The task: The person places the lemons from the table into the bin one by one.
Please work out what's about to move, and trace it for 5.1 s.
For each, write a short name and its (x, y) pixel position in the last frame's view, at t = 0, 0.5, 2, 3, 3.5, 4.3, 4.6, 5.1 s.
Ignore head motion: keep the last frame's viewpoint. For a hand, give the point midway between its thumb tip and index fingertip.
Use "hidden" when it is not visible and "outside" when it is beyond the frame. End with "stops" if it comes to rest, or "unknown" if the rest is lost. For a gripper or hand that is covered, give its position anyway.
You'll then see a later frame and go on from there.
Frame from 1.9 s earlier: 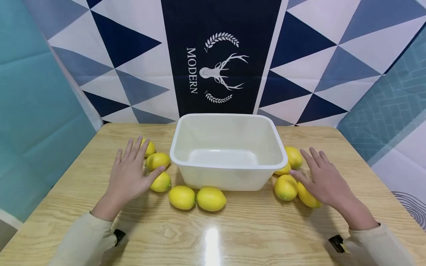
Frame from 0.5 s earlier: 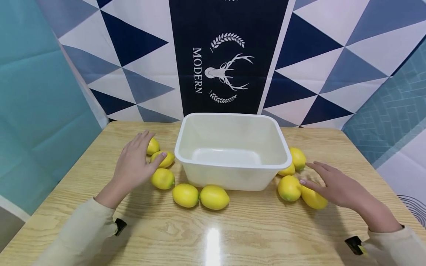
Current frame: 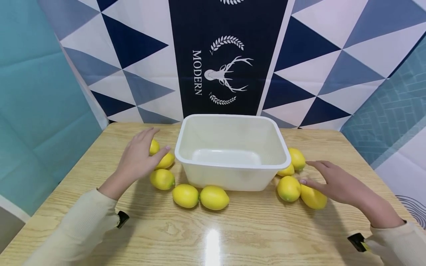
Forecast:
right hand: (311, 172) (314, 175) (318, 182) (320, 188) (317, 188) (317, 193) (314, 194) (318, 199)

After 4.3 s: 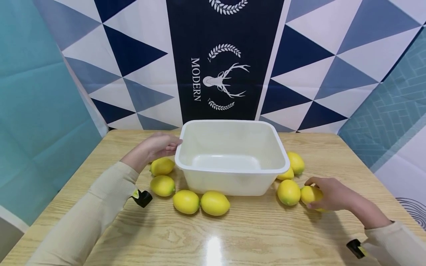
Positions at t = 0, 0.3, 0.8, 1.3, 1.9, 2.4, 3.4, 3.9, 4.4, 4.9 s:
yellow lemon: (313, 198) (313, 198) (318, 201) (322, 193) (320, 179) (314, 166) (301, 141) (283, 131) (270, 126) (257, 124)
right hand: (315, 196) (313, 197) (317, 202) (321, 195) (318, 182) (313, 169) (300, 143) (282, 133) (270, 129) (258, 128)

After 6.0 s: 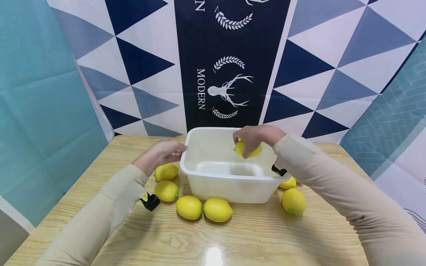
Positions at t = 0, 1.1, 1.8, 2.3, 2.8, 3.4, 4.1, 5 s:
right hand: (248, 152) (275, 146) (304, 158) (308, 176) (303, 193) (301, 205) (294, 207) (293, 208)

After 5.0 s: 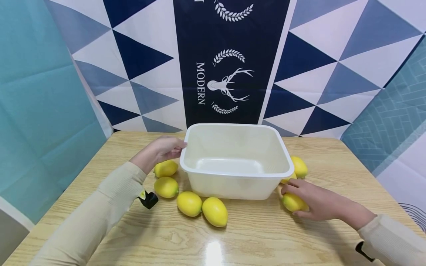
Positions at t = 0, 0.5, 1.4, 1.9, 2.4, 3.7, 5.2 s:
yellow lemon: (295, 202) (299, 194) (306, 179) (309, 166) (311, 156) (282, 135) (201, 165)
right hand: (294, 204) (297, 195) (307, 181) (309, 170) (312, 161) (285, 144) (266, 139)

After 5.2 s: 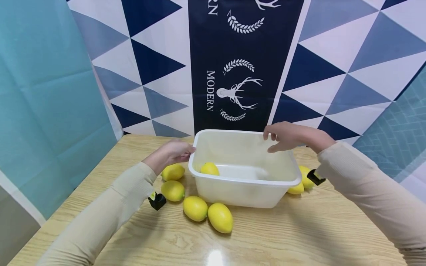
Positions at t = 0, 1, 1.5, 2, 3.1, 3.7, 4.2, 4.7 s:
yellow lemon: (296, 188) (296, 188) (296, 188) (291, 194) (298, 197) (302, 204) (305, 196) (307, 190)
right hand: (273, 147) (301, 168) unknown

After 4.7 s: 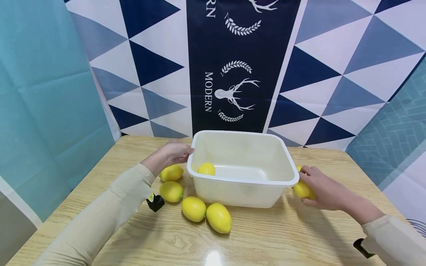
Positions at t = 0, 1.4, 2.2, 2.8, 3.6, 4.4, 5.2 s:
yellow lemon: (304, 190) (310, 175) (315, 170) (307, 158) (284, 149) (258, 150) (265, 174)
right hand: (303, 190) (313, 179) (316, 175) (308, 165) (286, 154) (263, 156) (263, 151)

